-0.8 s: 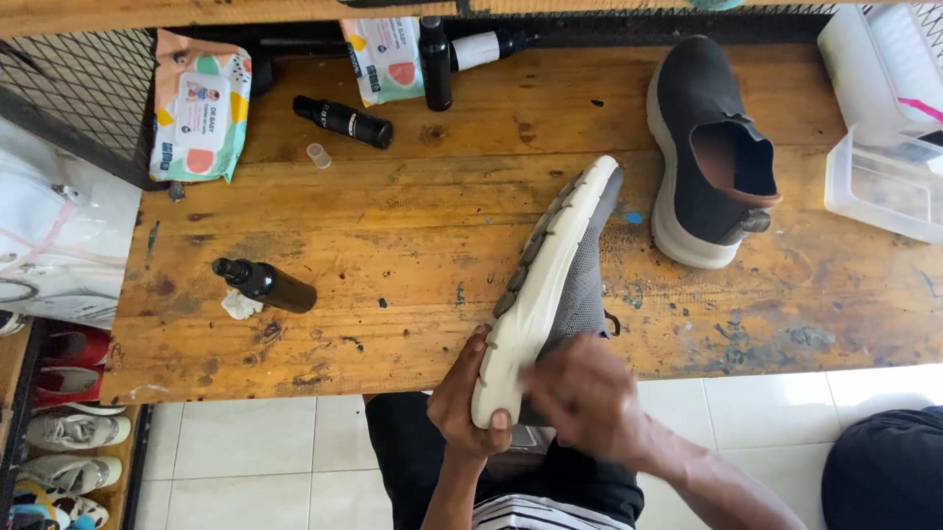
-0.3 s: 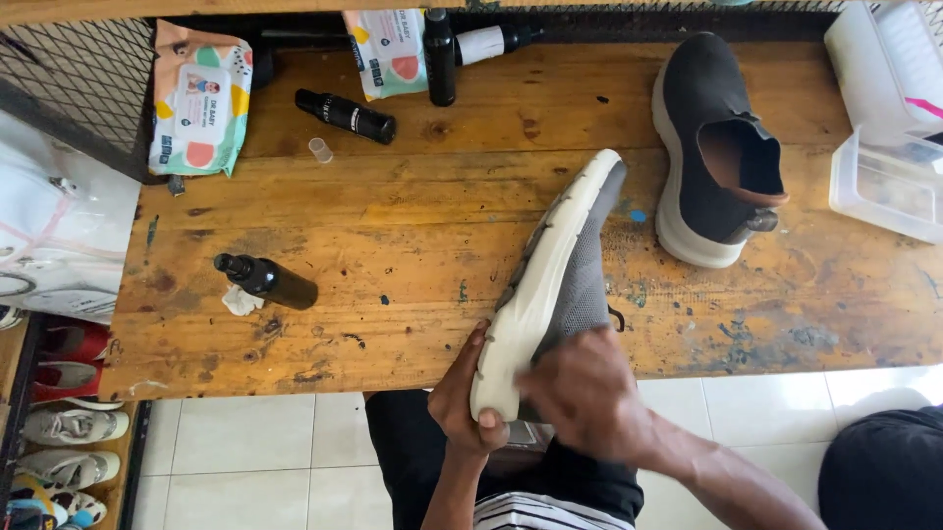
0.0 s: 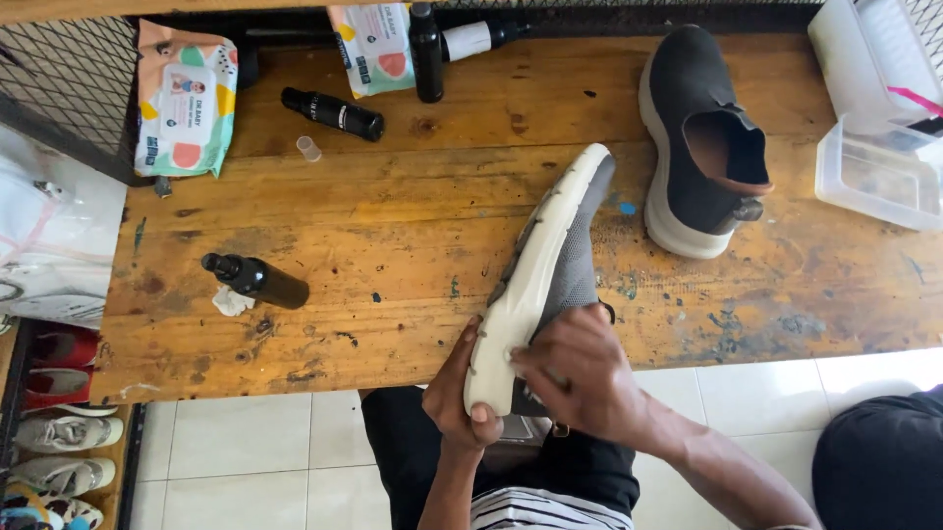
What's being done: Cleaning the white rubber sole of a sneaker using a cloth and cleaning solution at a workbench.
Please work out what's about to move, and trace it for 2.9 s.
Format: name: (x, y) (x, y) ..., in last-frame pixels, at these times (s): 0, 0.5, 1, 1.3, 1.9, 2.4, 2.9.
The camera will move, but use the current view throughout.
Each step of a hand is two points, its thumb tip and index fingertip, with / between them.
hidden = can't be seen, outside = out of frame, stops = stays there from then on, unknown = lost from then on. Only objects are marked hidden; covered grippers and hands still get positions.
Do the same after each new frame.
grey sneaker with white sole: (542, 277) (544, 278) (544, 277) (544, 277) (545, 282) (544, 285) (555, 295)
white cleaning wipe: (514, 355) (514, 357) (506, 356) (507, 343) (551, 352) (567, 356) (615, 359)
left hand: (473, 405)/(468, 331) (470, 403)/(469, 330) (471, 399)/(468, 330) (470, 399)/(467, 328) (472, 398)/(469, 327) (477, 399)/(471, 328) (526, 423)/(481, 348)
right hand: (520, 382)/(524, 380) (521, 389)/(520, 380) (515, 387)/(512, 373) (526, 361)/(523, 350) (558, 336)/(552, 324) (571, 340)/(559, 328) (623, 347)/(611, 337)

